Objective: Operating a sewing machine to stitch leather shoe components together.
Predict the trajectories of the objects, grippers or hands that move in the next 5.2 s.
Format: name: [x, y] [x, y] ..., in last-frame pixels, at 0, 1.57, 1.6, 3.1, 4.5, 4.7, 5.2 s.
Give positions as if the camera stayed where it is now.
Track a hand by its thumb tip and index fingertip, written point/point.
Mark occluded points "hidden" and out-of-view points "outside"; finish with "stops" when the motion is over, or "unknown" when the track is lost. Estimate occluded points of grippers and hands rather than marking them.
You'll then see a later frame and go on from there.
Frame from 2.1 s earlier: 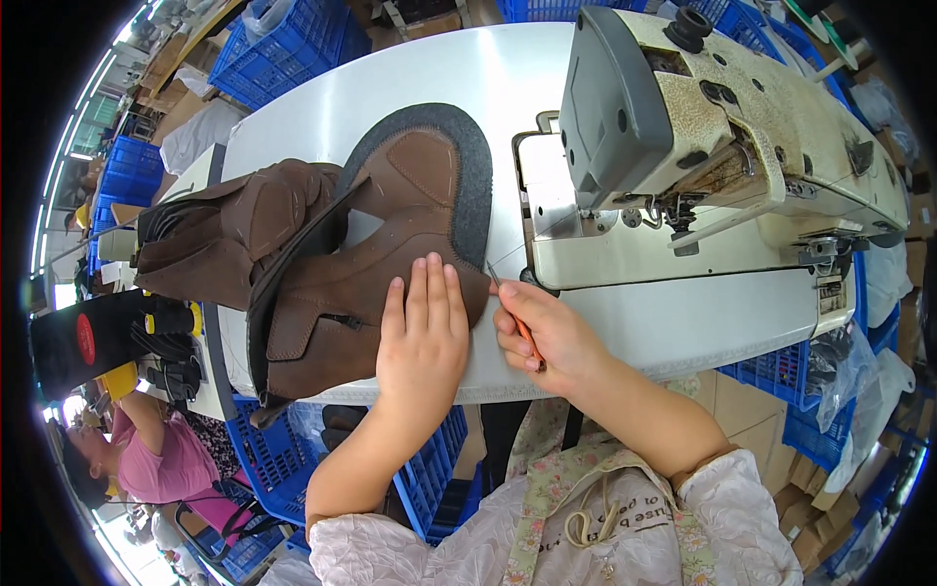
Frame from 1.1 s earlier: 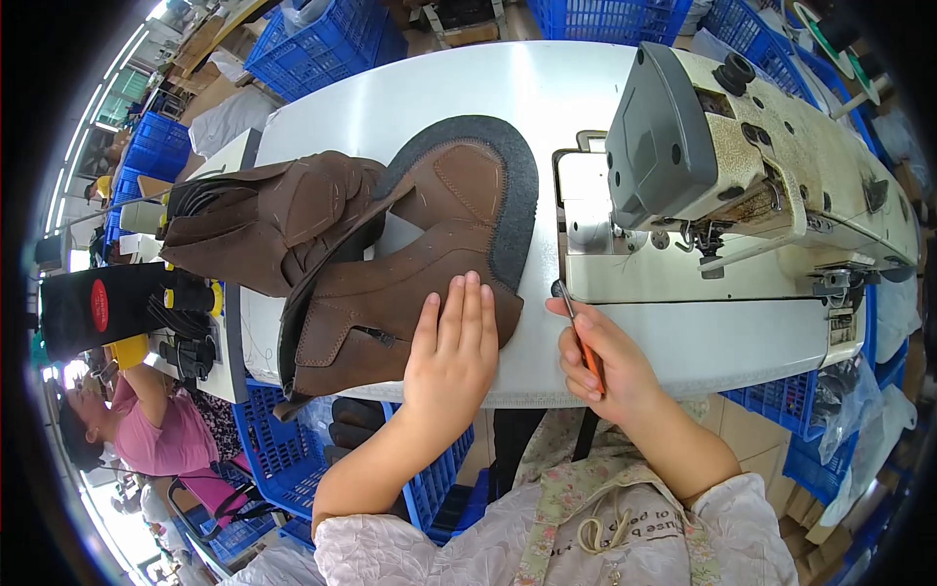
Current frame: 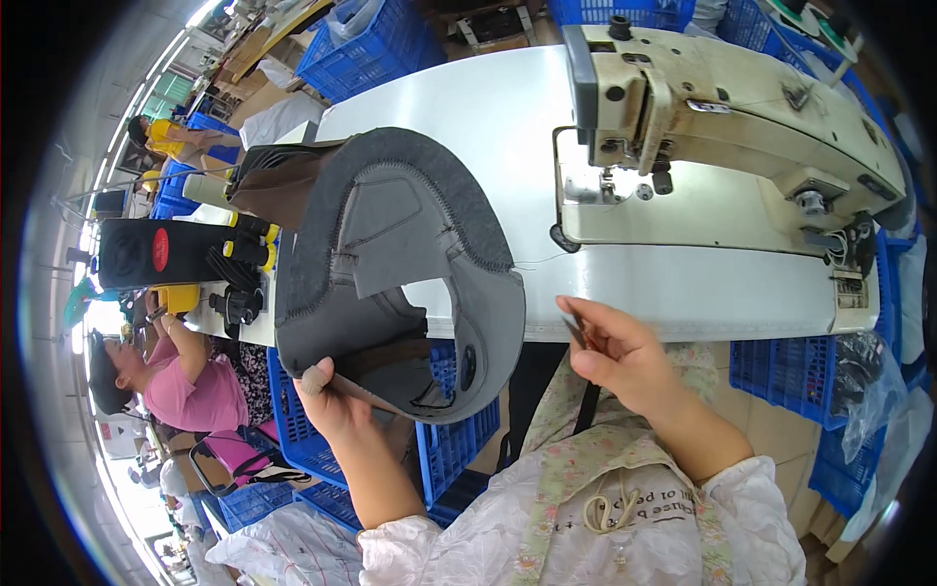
brown leather shoe upper with black trim: [398, 278] [409, 338] [407, 343] [388, 451] [381, 435] stops
orange thread snips: [575, 331] [593, 321] [589, 319] [598, 273] [549, 251] [433, 143] [654, 197]
brown leather shoe upper with round badge: [275, 179] [275, 179] [275, 179] [275, 179] [316, 165] [318, 159] [265, 168]
left hand: [325, 367]/[306, 322] [354, 408]/[327, 359] [348, 412]/[320, 366] [410, 426]/[394, 419] [271, 211]/[268, 195] [265, 204]/[264, 193] [212, 196]/[213, 183]
right hand: [570, 364]/[556, 299] [606, 298]/[575, 267] [601, 289]/[572, 259] [611, 248]/[590, 226] [535, 264]/[525, 251] [421, 169]/[416, 169] [376, 187]/[371, 171]

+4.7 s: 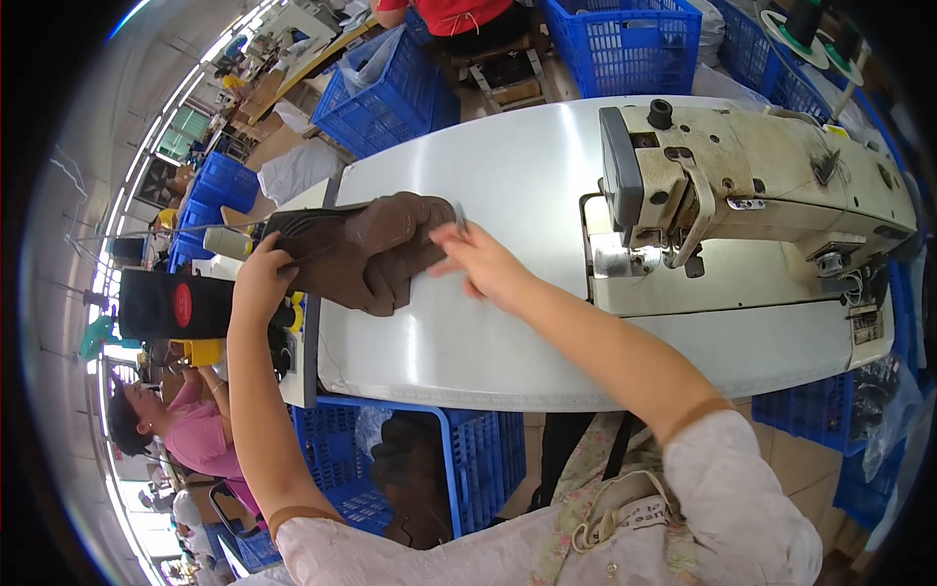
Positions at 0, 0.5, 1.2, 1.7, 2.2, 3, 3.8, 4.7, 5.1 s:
orange thread snips: [461, 223] [678, 272] [854, 341] [867, 332] stops
brown leather shoe upper with round badge: [348, 246] [295, 254] [586, 341] [607, 316] [601, 309] [562, 284] [634, 412] [594, 387] [593, 383]
black U-shaped strip: hidden hidden hidden [883, 271] [869, 257] hidden [694, 328] [725, 307] [720, 320]
left hand: [291, 274]/[289, 262] [237, 264]/[237, 251] [396, 364]/[406, 341] [434, 369]/[445, 349] [437, 362]/[446, 343] [446, 390]/[457, 358] [584, 490]/[599, 442] [573, 418]/[606, 350] [587, 406]/[617, 342]
right hand: [450, 247]/[443, 244] [402, 258]/[396, 239] [841, 350]/[838, 328] [879, 308]/[881, 289] [868, 240]/[873, 242] unknown

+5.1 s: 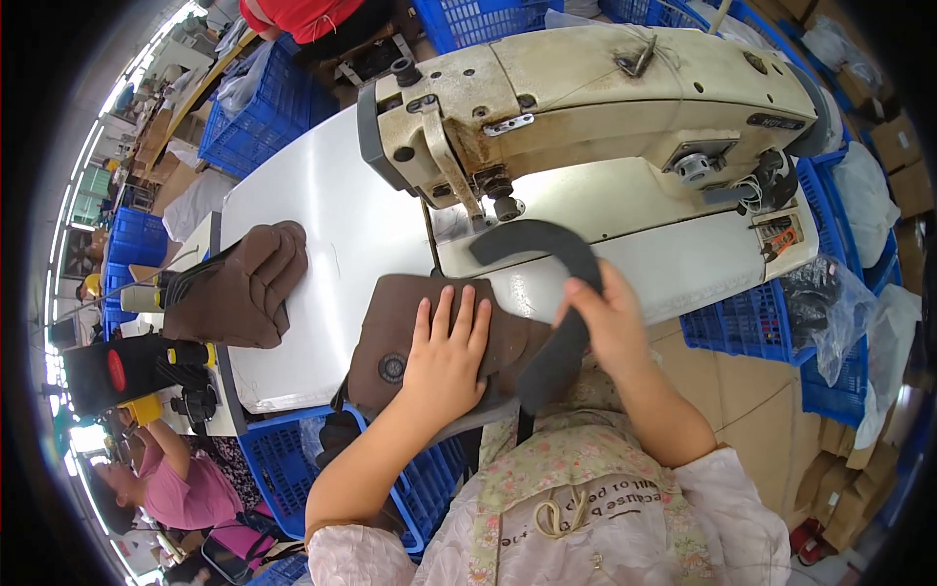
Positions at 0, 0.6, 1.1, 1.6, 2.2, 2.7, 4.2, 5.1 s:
brown leather shoe upper with round badge: [447, 349] [465, 306] [458, 299] [451, 302] [445, 288] stops
black U-shaped strip: [580, 256] [614, 270] [613, 272] [607, 286] [561, 338] [561, 334] stops
left hand: [473, 372]/[483, 302] [481, 327]/[500, 252] [476, 321]/[506, 252] [477, 315]/[491, 256] [477, 293]/[482, 242] [475, 294]/[483, 239] [469, 285]/[486, 233] [463, 285]/[486, 233]
right hand: [565, 283]/[558, 271] [607, 294]/[620, 256] [521, 294]/[531, 245] [511, 307]/[523, 259] [505, 288]/[514, 242] [505, 283]/[518, 239] [504, 271]/[518, 242] [500, 273]/[509, 230]

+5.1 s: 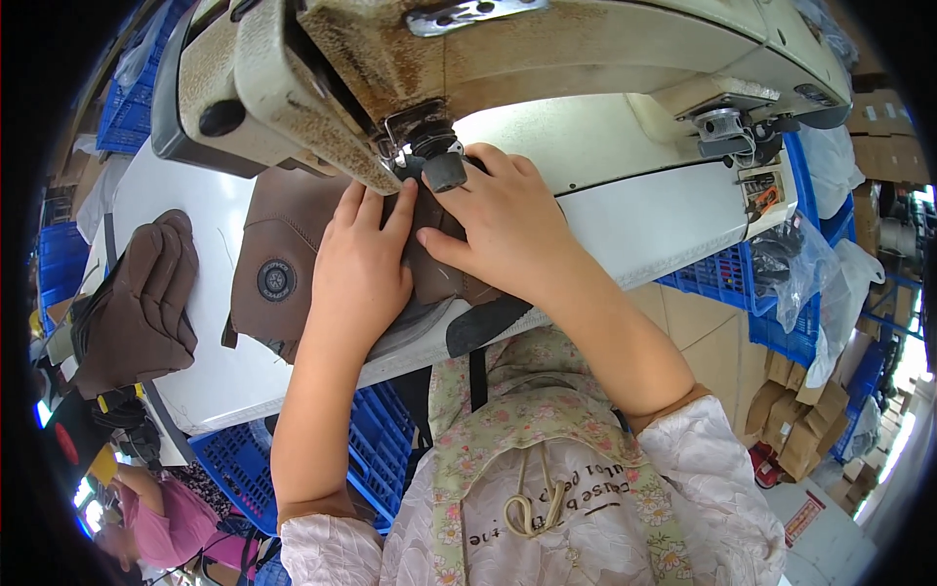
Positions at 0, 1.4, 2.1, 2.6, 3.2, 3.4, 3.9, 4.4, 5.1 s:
brown leather shoe upper with round badge: [366, 264] [348, 243] [320, 219] [326, 212] [314, 185] [322, 184] [323, 184] [318, 183] [312, 181]
black U-shaped strip: [512, 308] [511, 288] [490, 281] [493, 277] [456, 279] [460, 277] [451, 283] [449, 284] [439, 286]
left hand: [384, 257]/[408, 186] [378, 248]/[397, 191] [373, 249]/[395, 187] [420, 263]/[437, 201] [383, 252]/[414, 203] [379, 261]/[418, 215] [382, 269]/[423, 227] [390, 266]/[423, 222] [374, 265]/[423, 220]
right hand: [431, 239]/[439, 179] [443, 227]/[448, 190] [455, 215]/[452, 179] [479, 213]/[459, 188] [464, 228]/[444, 199] [477, 240]/[453, 213] [475, 273]/[457, 240] [475, 274]/[460, 245] [486, 281]/[464, 265]

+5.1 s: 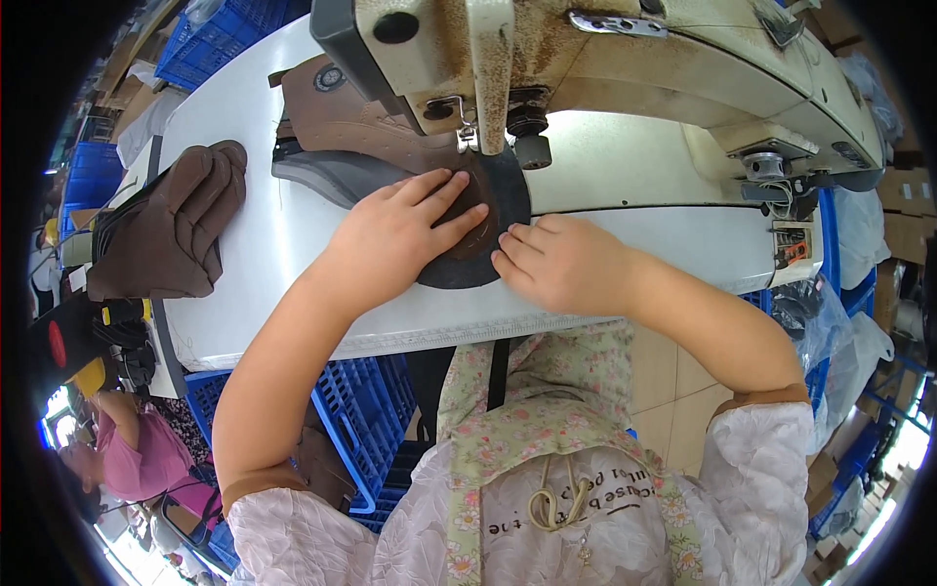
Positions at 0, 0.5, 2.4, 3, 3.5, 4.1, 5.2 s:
brown leather shoe upper with round badge: [384, 144] [381, 142] [384, 133] [376, 114] [372, 102] [364, 102] [348, 111]
black U-shaped strip: [483, 270] [479, 269] [470, 266] [444, 241] [439, 223] [438, 214] [443, 201]
left hand: [425, 237]/[482, 204] [419, 236]/[483, 206] [425, 235]/[470, 213] [411, 207]/[452, 184] [408, 184]/[451, 161] [412, 176]/[444, 146] [385, 183]/[428, 161]
right hand: [528, 275]/[510, 256] [529, 278]/[514, 258] [499, 291]/[487, 263] [477, 266]/[466, 239] [473, 240]/[466, 220] [471, 232]/[468, 220] [477, 213]/[475, 203]

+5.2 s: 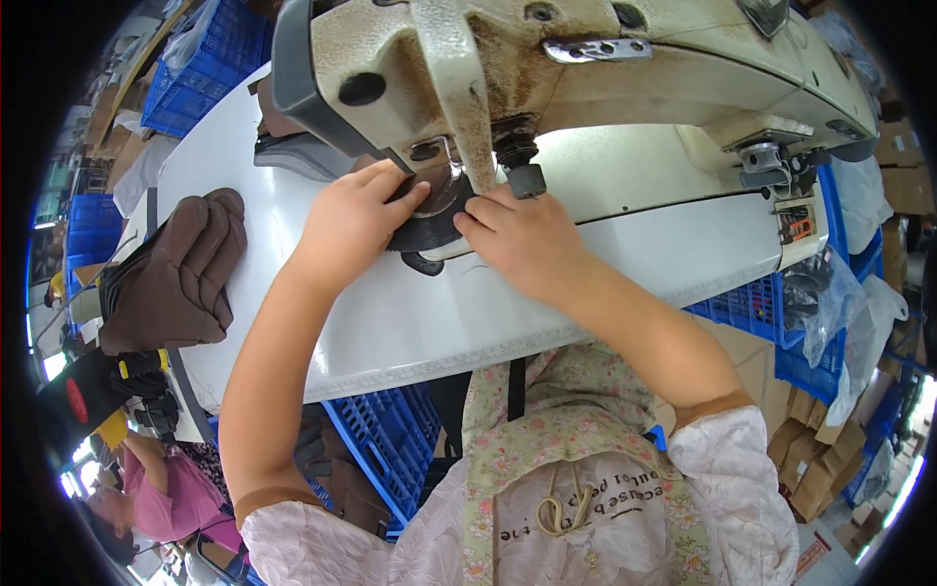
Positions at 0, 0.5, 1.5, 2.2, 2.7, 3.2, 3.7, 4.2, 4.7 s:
brown leather shoe upper with round badge: [337, 149] [332, 150] [318, 162] [293, 167] [290, 186] [300, 234] [337, 228] stops
black U-shaped strip: [444, 229] [442, 224] [454, 204] [435, 216] [424, 228] [436, 233] [451, 236] stops
left hand: [384, 217]/[424, 190] [403, 207]/[422, 187] [415, 199]/[425, 171] [384, 232]/[396, 185] [292, 214]/[298, 206] [320, 278]/[358, 215] [347, 314]/[408, 222] [351, 310]/[412, 216] [348, 304]/[412, 215]
right hand: [479, 237]/[476, 227] [481, 233]/[479, 225] [498, 200]/[488, 195] [479, 236]/[473, 226] [477, 239]/[466, 225] [482, 239]/[476, 228] [485, 236]/[479, 224] [488, 231]/[488, 221] [491, 231]/[480, 217]

